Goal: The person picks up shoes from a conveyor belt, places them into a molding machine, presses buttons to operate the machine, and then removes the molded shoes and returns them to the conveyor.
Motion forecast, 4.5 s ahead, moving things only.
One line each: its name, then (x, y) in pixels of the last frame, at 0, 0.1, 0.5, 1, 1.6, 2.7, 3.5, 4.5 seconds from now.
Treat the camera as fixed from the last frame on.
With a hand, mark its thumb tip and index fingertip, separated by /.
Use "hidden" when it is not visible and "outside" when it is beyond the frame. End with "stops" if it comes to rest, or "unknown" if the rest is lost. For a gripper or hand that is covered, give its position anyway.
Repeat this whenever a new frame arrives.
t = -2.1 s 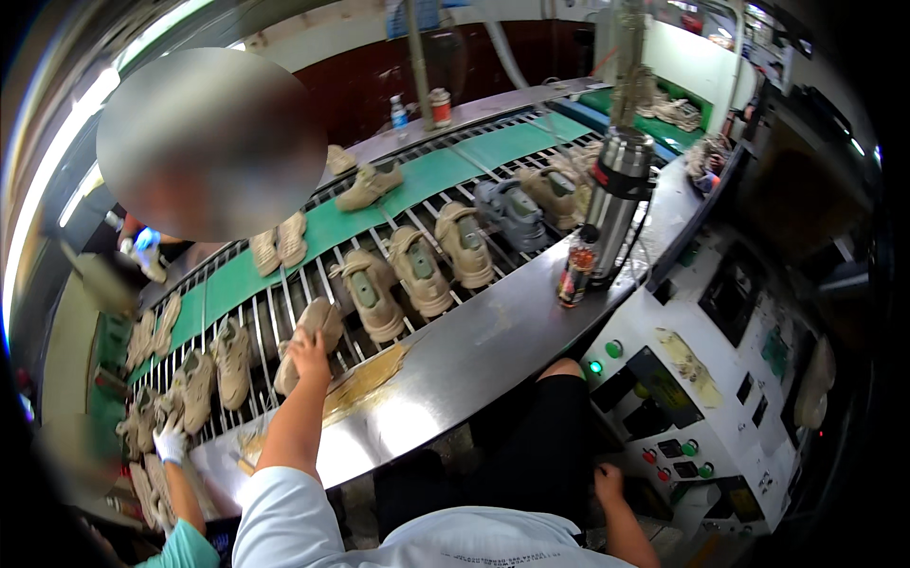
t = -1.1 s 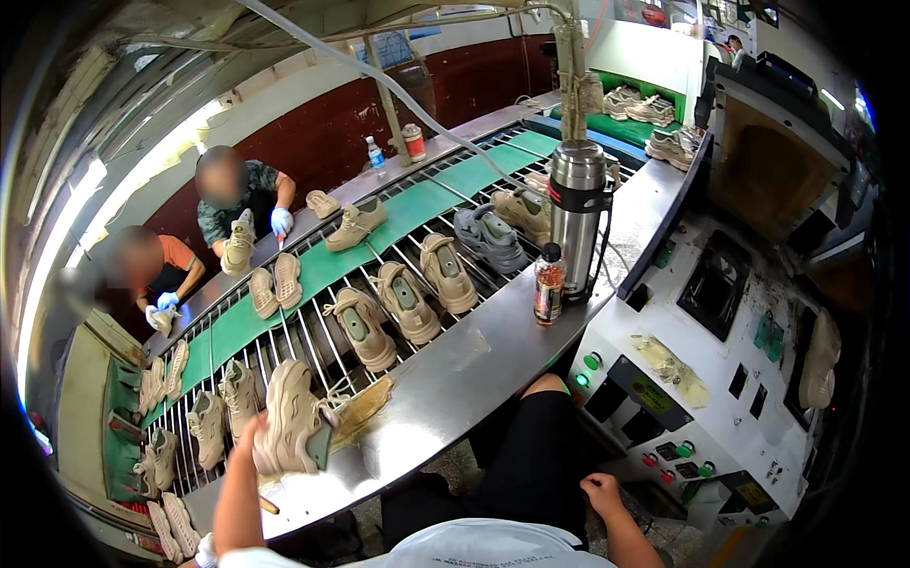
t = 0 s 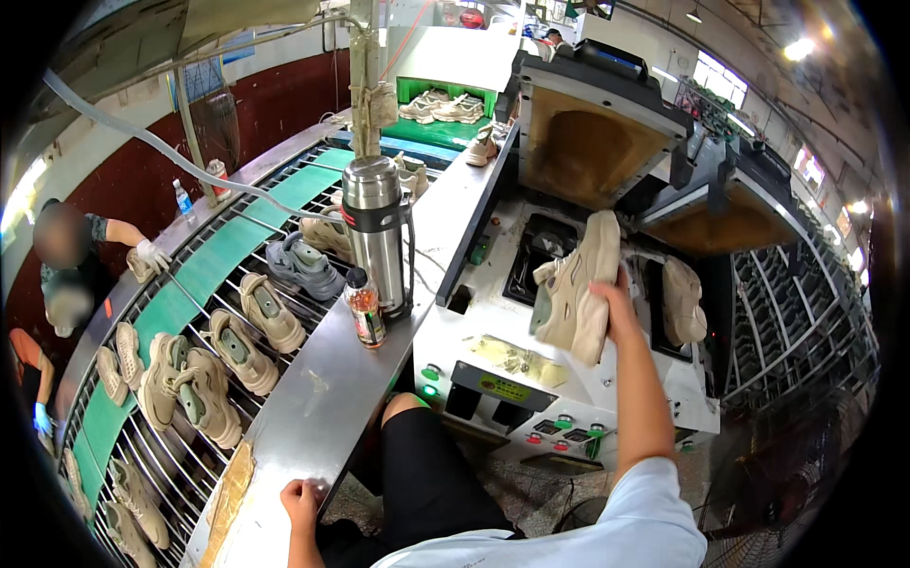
beige sneaker: (580, 288) (585, 261) (556, 252) (552, 245) (551, 250) hidden hidden hidden
beige sneaker: (682, 301) (682, 301) (682, 301) (682, 301) (690, 297) (686, 364) (226, 556) (170, 464)
left hand: (309, 479)/(316, 488) (306, 484)/(313, 492) (305, 487)/(312, 502) (291, 475)/(300, 481) (398, 377)/(419, 373) (418, 502)/(423, 481) outside (199, 451)/(170, 445)
right hand: (595, 286)/(606, 266) (586, 251)/(611, 230) (548, 240)/(578, 223) (536, 260)/(555, 249) (666, 321)/(685, 303) (659, 383)/(680, 371) (346, 533)/(326, 518) (402, 458)/(405, 460)

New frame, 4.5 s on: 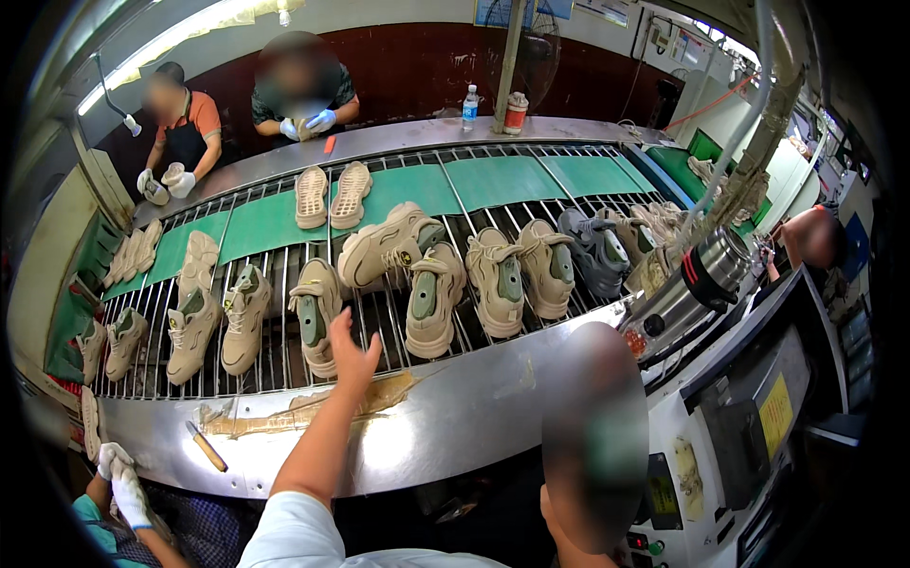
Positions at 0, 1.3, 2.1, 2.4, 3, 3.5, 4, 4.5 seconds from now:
beige sneaker: (387, 246) (383, 255) (360, 271) (378, 257) (415, 381) (511, 516) outside (789, 516)
left hand: (371, 336)/(345, 310) (370, 255)/(358, 221) (353, 239)/(328, 221) (391, 230)/(366, 210) (376, 266)/(386, 256) (552, 431)/(554, 444) (496, 408)/(496, 408) (484, 413)/(483, 413)
right hand: (559, 482)/(560, 485) (542, 488)/(544, 487) (546, 487)/(547, 490) (545, 489)/(546, 491) (518, 472)/(508, 468) (547, 531)/(514, 518) unknown

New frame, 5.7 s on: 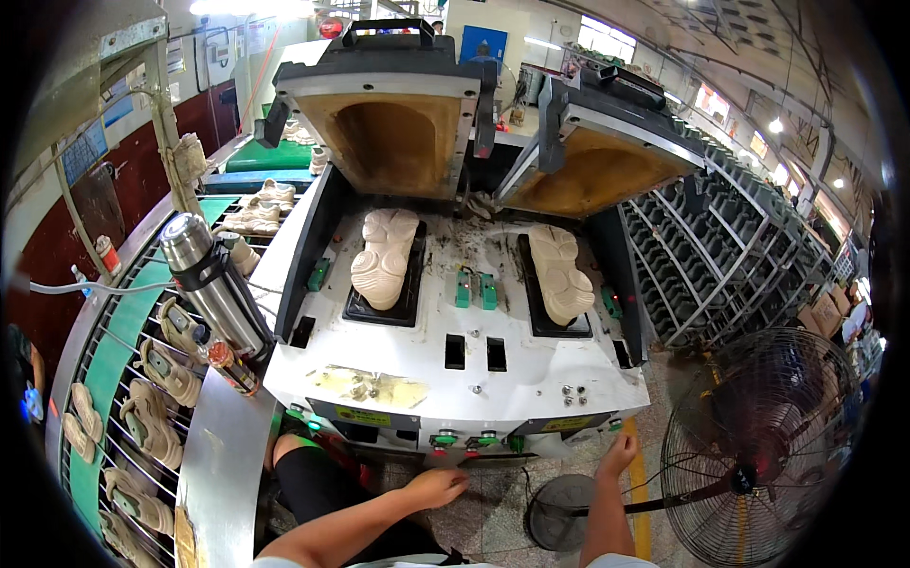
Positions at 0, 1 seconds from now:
left hand: (464, 483)/(463, 479) (237, 548)/(238, 546)
right hand: (624, 428)/(619, 434) (370, 266)/(386, 226)

